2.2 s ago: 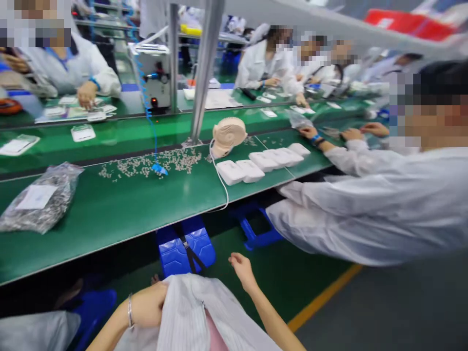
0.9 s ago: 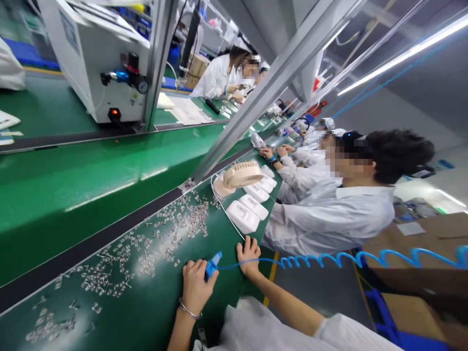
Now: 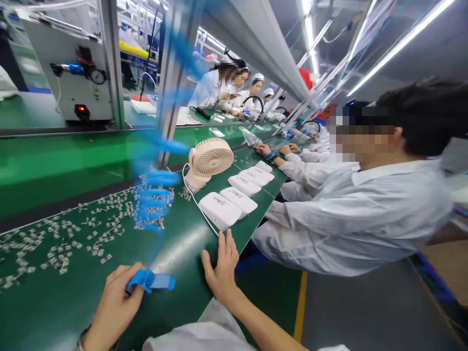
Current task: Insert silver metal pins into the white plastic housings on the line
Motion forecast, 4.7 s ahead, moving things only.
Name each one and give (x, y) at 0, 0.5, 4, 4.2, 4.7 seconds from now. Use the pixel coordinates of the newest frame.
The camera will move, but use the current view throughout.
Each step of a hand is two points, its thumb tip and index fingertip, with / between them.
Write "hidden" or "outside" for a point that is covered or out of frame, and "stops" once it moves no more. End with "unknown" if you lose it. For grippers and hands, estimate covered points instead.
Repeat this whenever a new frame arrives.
left hand: (141, 278)/(145, 285) (171, 299)/(169, 300) unknown
right hand: (206, 255)/(219, 235) (196, 327)/(173, 320) unknown

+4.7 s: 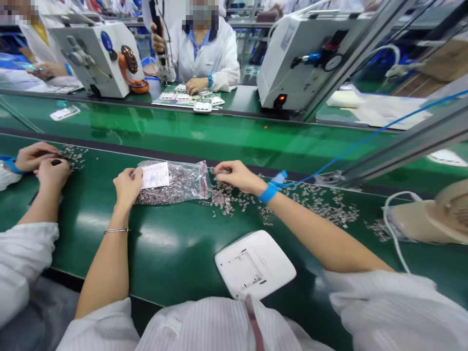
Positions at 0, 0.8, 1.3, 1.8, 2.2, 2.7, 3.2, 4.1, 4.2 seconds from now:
clear plastic bag of metal pins: (171, 182) (169, 190) (165, 193) (171, 193) (173, 188) (178, 191) (170, 187) (175, 181) (175, 181)
pile of silver metal pins: (228, 199) (228, 199) (228, 199) (228, 199) (228, 199) (224, 199) (238, 195) stops
left hand: (140, 168)/(139, 170) (140, 174)/(141, 168) (133, 171)/(134, 175) (159, 180)/(149, 168) (158, 179)/(151, 167) (171, 183)/(166, 172) (185, 181)/(175, 168) (222, 202)/(211, 187) (223, 205)/(212, 191)
right hand: (216, 176)/(215, 176) (184, 205)/(177, 177) (176, 208)/(170, 195) (185, 211)/(175, 200) (198, 211)/(189, 198) (221, 211)/(209, 203) (257, 210)/(242, 201) (284, 227)/(274, 221) (280, 224)/(271, 220)

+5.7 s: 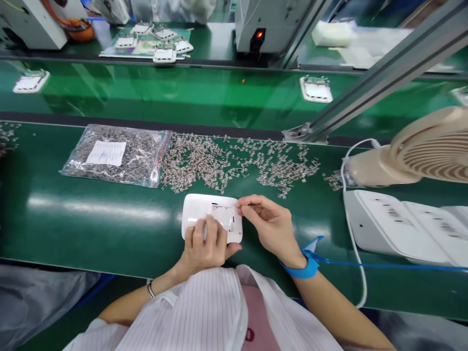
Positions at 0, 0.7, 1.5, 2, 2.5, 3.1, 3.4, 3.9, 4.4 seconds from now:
white plastic housing: (212, 218) (212, 218) (212, 218) (211, 218) (78, 218) (72, 213) (72, 213) hidden hidden
white plastic housing: (382, 224) (382, 224) (382, 224) (382, 224) (296, 225) (225, 225) (221, 218) (221, 212) (221, 213)
left hand: (243, 247)/(221, 223) (244, 246)/(222, 215) (243, 239)/(224, 209) (244, 241)/(221, 208) (120, 221)/(85, 204) (223, 251)/(211, 238) (210, 248)/(211, 235) (238, 244)/(238, 216) (245, 239)/(237, 214)
right hand: (243, 206)/(239, 207) (233, 208)/(226, 212) (236, 220)/(228, 211) (251, 214)/(245, 203) unknown

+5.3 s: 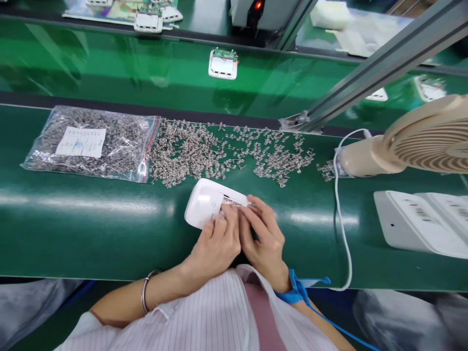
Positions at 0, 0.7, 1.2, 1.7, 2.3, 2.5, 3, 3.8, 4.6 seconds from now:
white plastic housing: (218, 207) (220, 207) (136, 237) (35, 232) (35, 232) (35, 232) (35, 232) hidden hidden
white plastic housing: (414, 221) (414, 221) (414, 221) (371, 224) (200, 232) (204, 219) stops
left hand: (232, 227)/(233, 205) (231, 226)/(234, 206) (178, 235)/(149, 214) (178, 221)/(155, 190) (231, 271)/(218, 228) (229, 244)/(215, 206) (230, 236)/(213, 203) (231, 237)/(212, 204) (235, 238)/(217, 203)
right hand: (243, 218)/(237, 210) (240, 219)/(232, 206) (347, 214)/(434, 211) (337, 235)/(400, 231) (247, 168)/(243, 166) (247, 173)/(241, 172) (239, 187)/(228, 184) (228, 204)/(221, 211) (232, 213)/(222, 207)

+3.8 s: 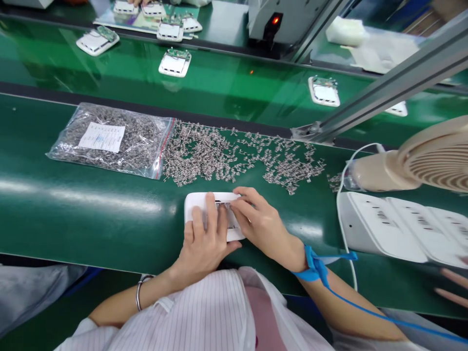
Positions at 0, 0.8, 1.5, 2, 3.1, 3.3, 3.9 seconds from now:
white plastic housing: (214, 216) (214, 215) (182, 214) (78, 193) (60, 204) stops
white plastic housing: (377, 226) (377, 226) (377, 226) (378, 226) (256, 244) (258, 243) (211, 235)
pile of silver metal pins: (197, 153) (197, 153) (197, 153) (197, 153) (206, 150) (213, 151) (217, 152)
left hand: (238, 238)/(221, 204) (242, 239)/(227, 203) (206, 232)/(188, 205) (145, 198)/(102, 164) (232, 175)/(226, 149) (232, 173)/(228, 148) (202, 254)/(194, 238)
right hand: (238, 204)/(230, 211) (241, 214)/(231, 207) (293, 208)/(325, 189) (353, 229)/(394, 236) (261, 266)/(271, 241) (274, 260)/(287, 228) (255, 188)/(251, 190)

